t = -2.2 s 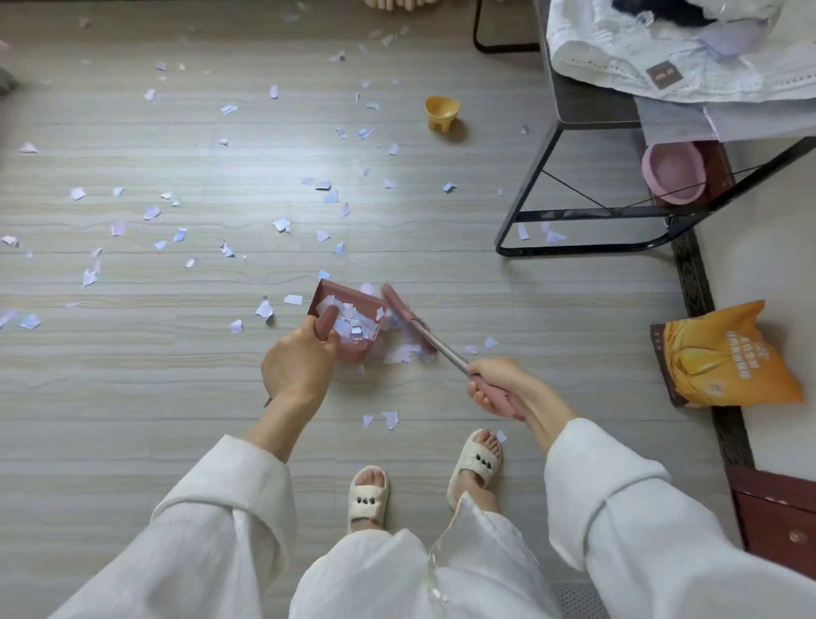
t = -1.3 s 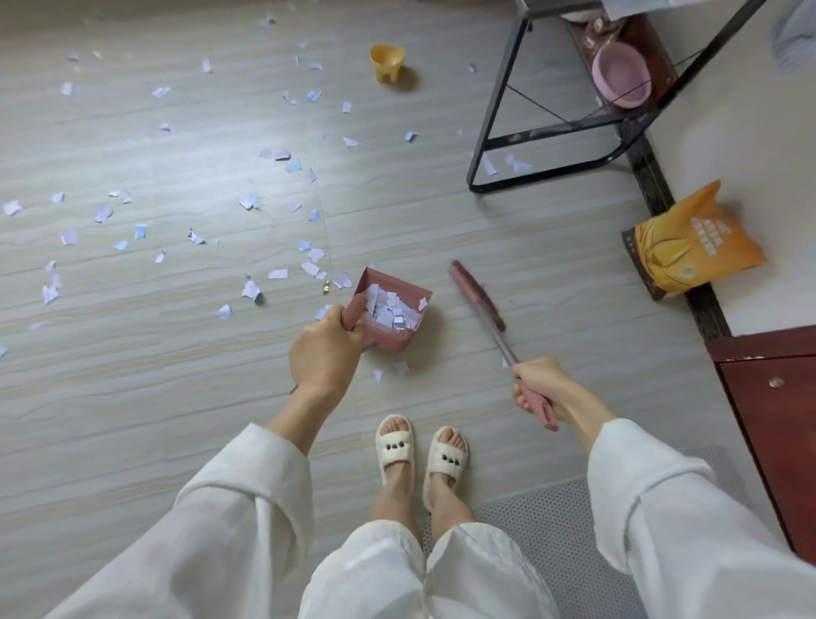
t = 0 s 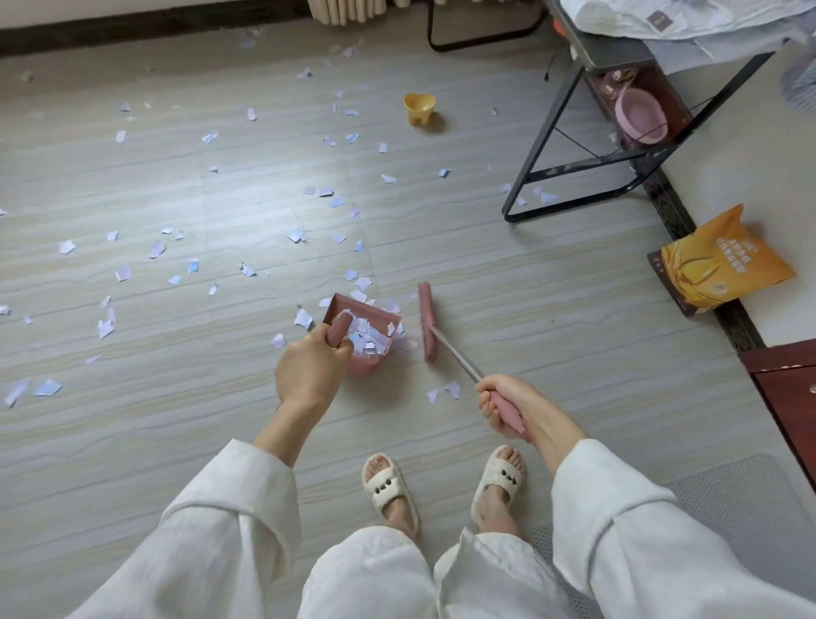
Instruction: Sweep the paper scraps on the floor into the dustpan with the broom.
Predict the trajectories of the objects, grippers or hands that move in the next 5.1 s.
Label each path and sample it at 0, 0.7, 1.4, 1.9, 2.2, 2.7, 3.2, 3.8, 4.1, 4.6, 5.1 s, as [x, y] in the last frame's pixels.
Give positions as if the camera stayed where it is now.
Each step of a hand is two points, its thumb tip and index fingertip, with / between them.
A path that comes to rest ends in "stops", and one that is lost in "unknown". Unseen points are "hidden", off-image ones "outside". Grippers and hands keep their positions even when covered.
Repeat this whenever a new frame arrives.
pink broom with metal shaft: [449, 346] [363, 346] [292, 322] [220, 309] [227, 256] [262, 170] [344, 188] [242, 210] [233, 190] [274, 208] [230, 219]
pink long-handled dustpan: [362, 334] [275, 356] [220, 373] [198, 377] [205, 330] [223, 244] [216, 231] [206, 237] [207, 237] [190, 251] [190, 255]
pile of pale paper scraps: [366, 336] [276, 355] [220, 372] [199, 376] [203, 330] [223, 245] [217, 232] [208, 238] [208, 239] [193, 253] [194, 256]
left hand: [337, 336]/[333, 348] [238, 374]/[239, 383] [191, 404]/[191, 416] [171, 389]/[173, 401] [166, 339]/[169, 354] [192, 257]/[194, 259] [183, 225]/[180, 238] [182, 222]/[181, 230] [181, 224]/[180, 232] [162, 248]/[154, 254] [162, 254]/[148, 258]
right hand: [476, 393]/[484, 394] [369, 373]/[372, 366] [312, 347]/[309, 342] [270, 310]/[271, 305] [270, 259]/[268, 252] [306, 181]/[307, 173] [359, 216]/[354, 209] [282, 223]/[279, 219] [280, 201]/[278, 193] [296, 229]/[289, 220] [278, 231]/[275, 222]

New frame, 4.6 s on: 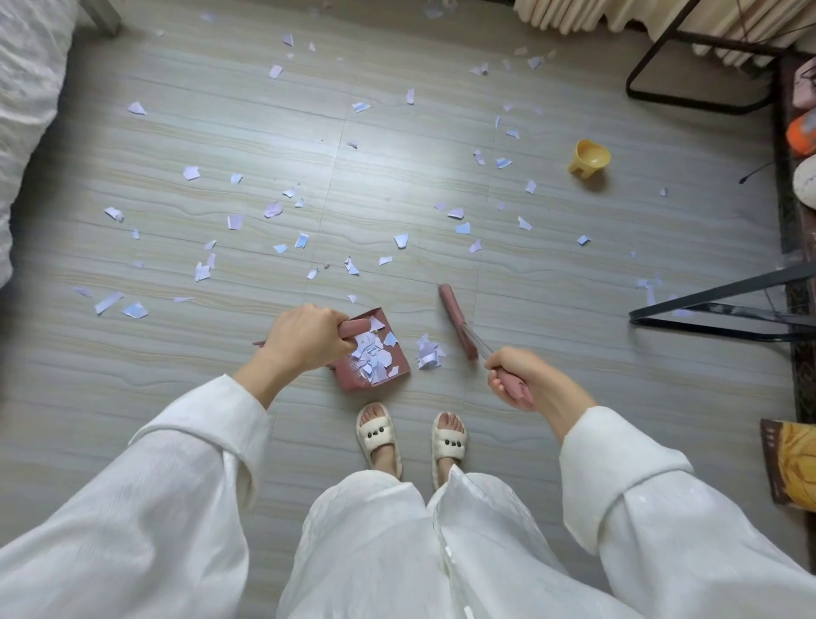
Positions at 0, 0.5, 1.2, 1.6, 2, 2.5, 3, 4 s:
pink broom with metal shaft: [474, 338] [427, 338] [403, 329] [428, 322] [420, 322] [419, 337] [417, 332] [408, 326]
pink long-handled dustpan: [370, 351] [366, 353] [350, 355] [340, 352] [346, 352] [346, 352] [348, 356] [336, 360]
pile of pale paper scraps: [372, 355] [370, 355] [351, 358] [345, 355] [352, 359] [352, 358] [353, 360] [341, 363]
left hand: [343, 337]/[334, 342] [339, 340]/[326, 343] [324, 346]/[309, 352] [328, 348]/[314, 353] [344, 342]/[330, 350] [341, 343]/[328, 348] [337, 347]/[327, 351] [313, 347]/[301, 362]
right hand: [489, 370]/[491, 366] [472, 371]/[482, 376] [460, 364]/[471, 369] [462, 371]/[463, 371] [486, 346]/[498, 349] [448, 375]/[453, 375] [456, 369]/[462, 369] [444, 369]/[449, 371]

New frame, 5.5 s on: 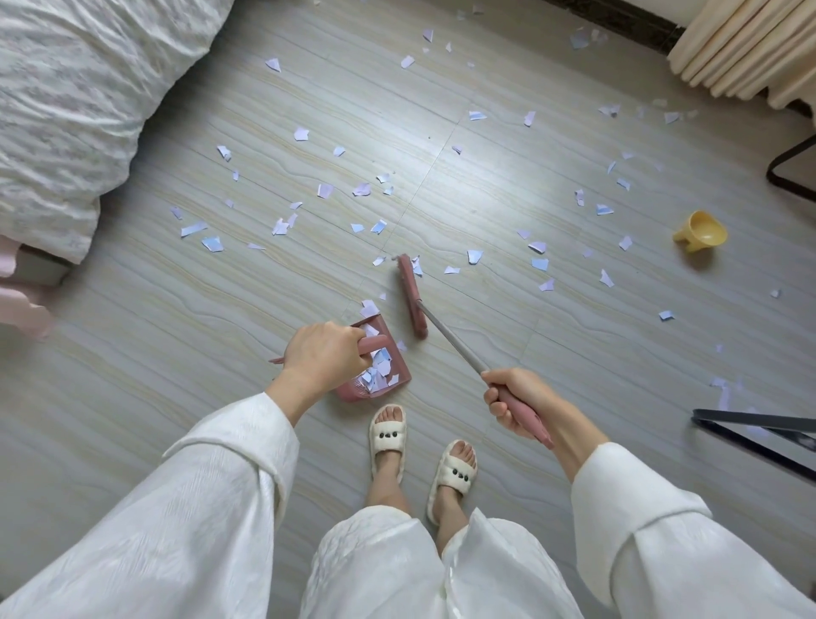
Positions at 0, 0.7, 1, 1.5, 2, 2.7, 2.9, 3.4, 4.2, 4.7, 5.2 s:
pink broom with metal shaft: [446, 333] [424, 338] [438, 333] [431, 360] [426, 345] [416, 351] [408, 344] [377, 335] [367, 353] [404, 334] [397, 362]
pink long-handled dustpan: [372, 360] [358, 367] [354, 374] [348, 377] [350, 378] [314, 387] [312, 384] [309, 383] [305, 393] [316, 386] [333, 383]
pile of pale paper scraps: [376, 365] [362, 371] [359, 376] [354, 381] [352, 379] [315, 388] [312, 385] [311, 385] [306, 392] [321, 387] [336, 387]
left hand: [359, 352]/[354, 352] [351, 359]/[331, 365] [345, 367]/[326, 371] [345, 365]/[330, 368] [337, 373]/[317, 378] [281, 375]/[270, 388] [274, 373]/[269, 376] [281, 368]/[270, 376] [268, 391]/[259, 404] [307, 380]/[288, 389] [325, 373]/[314, 376]
right hand: [480, 377]/[487, 385] [469, 378]/[477, 386] [481, 386]/[489, 393] [464, 418]/[463, 419] [465, 391]/[468, 392] [454, 392]/[457, 393] [441, 375]/[441, 377] [436, 360]/[444, 360] [424, 378]/[431, 382] [459, 371]/[468, 376] [458, 387]/[470, 393]

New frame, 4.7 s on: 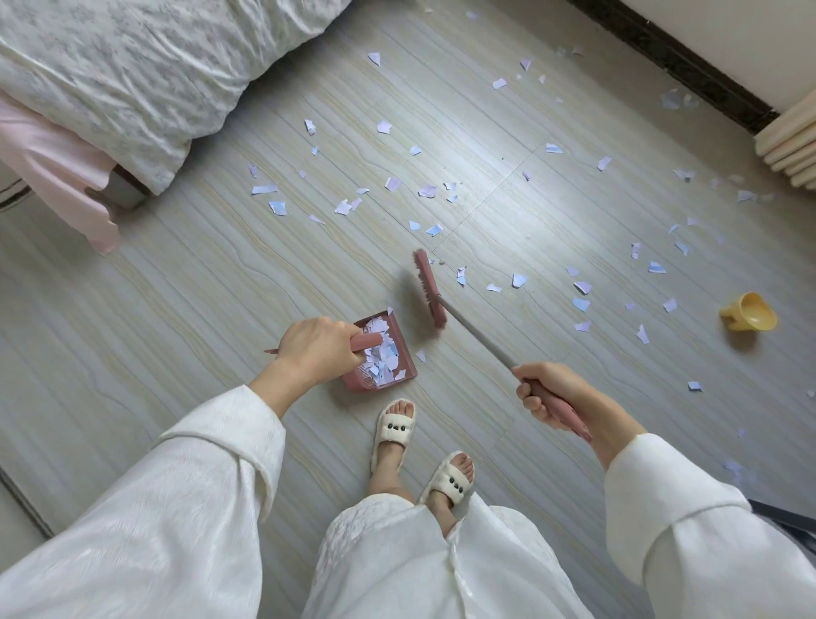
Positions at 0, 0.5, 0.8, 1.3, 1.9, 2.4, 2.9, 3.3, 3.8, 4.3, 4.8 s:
pink broom with metal shaft: [468, 327] [457, 350] [470, 344] [488, 376] [455, 391] [437, 384] [441, 360] [411, 311] [422, 344] [448, 383] [406, 378]
pink long-handled dustpan: [377, 352] [389, 355] [389, 356] [384, 375] [357, 362] [359, 356] [357, 360] [341, 358] [334, 358] [339, 350] [347, 348]
pile of pale paper scraps: [381, 355] [391, 359] [391, 360] [385, 377] [361, 363] [359, 358] [356, 362] [343, 360] [335, 359] [339, 353] [343, 351]
left hand: [371, 345]/[351, 348] [386, 344]/[373, 344] [383, 348]/[367, 346] [349, 361]/[346, 360] [317, 317]/[312, 315] [334, 311]/[334, 315] [325, 318]/[328, 322] [291, 331]/[293, 336] [289, 318]/[291, 323] [303, 307]/[305, 312] [326, 304]/[328, 312]
right hand: [511, 373]/[521, 380] [508, 387]/[522, 394] [514, 391]/[523, 396] [507, 414]/[513, 417] [467, 449]/[469, 452] [450, 432]/[452, 438] [463, 413]/[469, 420] [433, 357]/[435, 367] [449, 397]/[453, 407] [451, 438]/[452, 443] [441, 431]/[445, 443]

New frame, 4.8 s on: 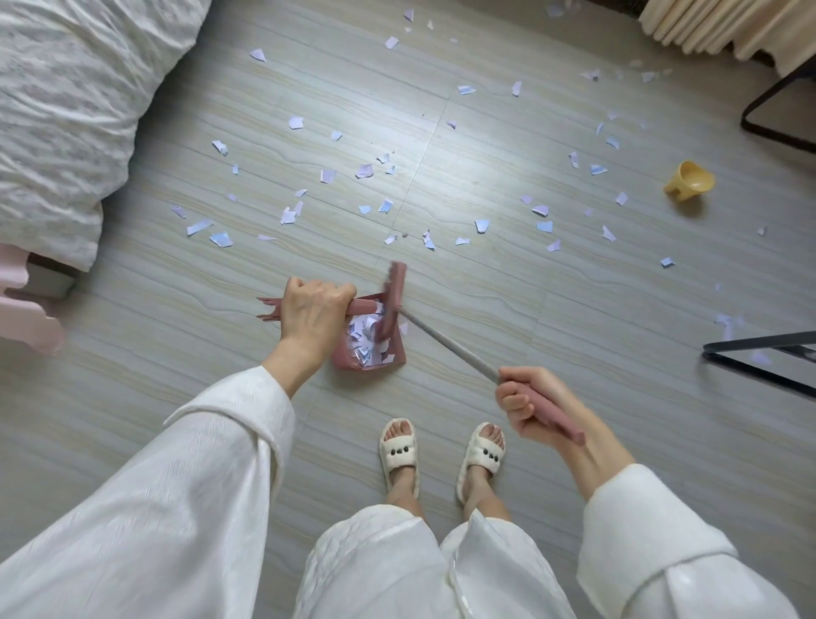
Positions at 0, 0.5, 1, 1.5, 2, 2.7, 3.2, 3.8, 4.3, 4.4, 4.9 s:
pink broom with metal shaft: [440, 338] [458, 329] [429, 330] [436, 324] [418, 320] [411, 321] [430, 322] [429, 338] [436, 330] [433, 334] [446, 350]
pink long-handled dustpan: [370, 334] [360, 338] [344, 343] [344, 345] [349, 351] [344, 348] [346, 346] [356, 348] [357, 350] [356, 351] [335, 382]
pile of pale paper scraps: [367, 338] [363, 338] [344, 345] [344, 349] [350, 357] [345, 353] [347, 351] [357, 354] [356, 354] [356, 354] [339, 384]
left hand: [333, 299]/[337, 306] [304, 319]/[297, 327] [308, 309]/[307, 316] [305, 314]/[307, 316] [311, 333]/[319, 337] [302, 348]/[306, 347] [307, 352]/[308, 348] [327, 335]/[332, 338] [328, 320]/[325, 319] [321, 324]/[317, 325] [300, 343]/[295, 347]
right hand: [492, 374]/[503, 381] [487, 374]/[493, 379] [455, 368]/[461, 372] [465, 360]/[470, 361] [467, 349]/[477, 353] [454, 356]/[460, 362] [475, 366]/[484, 371] [458, 373]/[461, 376] [472, 368]/[479, 371] [468, 371]/[475, 376] [472, 386]/[478, 390]

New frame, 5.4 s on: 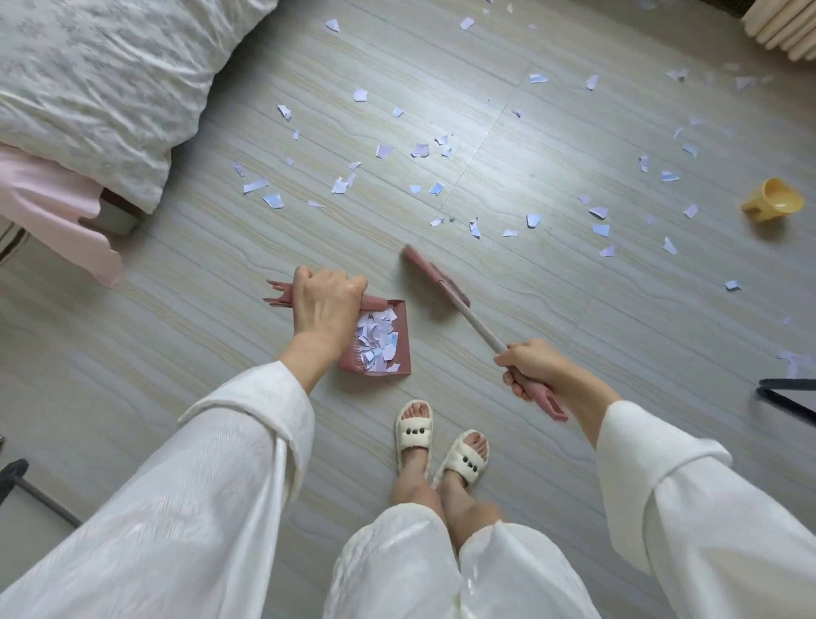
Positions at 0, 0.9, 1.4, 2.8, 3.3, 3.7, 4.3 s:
pink broom with metal shaft: [471, 316] [450, 310] [482, 322] [512, 330] [502, 340] [521, 318] [503, 312]
pink long-handled dustpan: [376, 338] [376, 350] [390, 351] [429, 361] [424, 311] [411, 316] [409, 284]
pile of pale paper scraps: [377, 341] [378, 352] [390, 351] [430, 362] [422, 304] [410, 307] [410, 282]
left hand: [347, 291]/[349, 299] [331, 305]/[339, 317] [341, 301]/[340, 295] [429, 320]/[405, 322] [442, 336]/[409, 330] [425, 327]/[396, 319] [439, 315]/[418, 313]
right hand: [498, 362]/[499, 364] [499, 348]/[509, 354] [531, 363]/[541, 372] [550, 375]/[560, 381] [538, 392]/[539, 390] [547, 373]/[553, 376] [518, 362]/[518, 364]

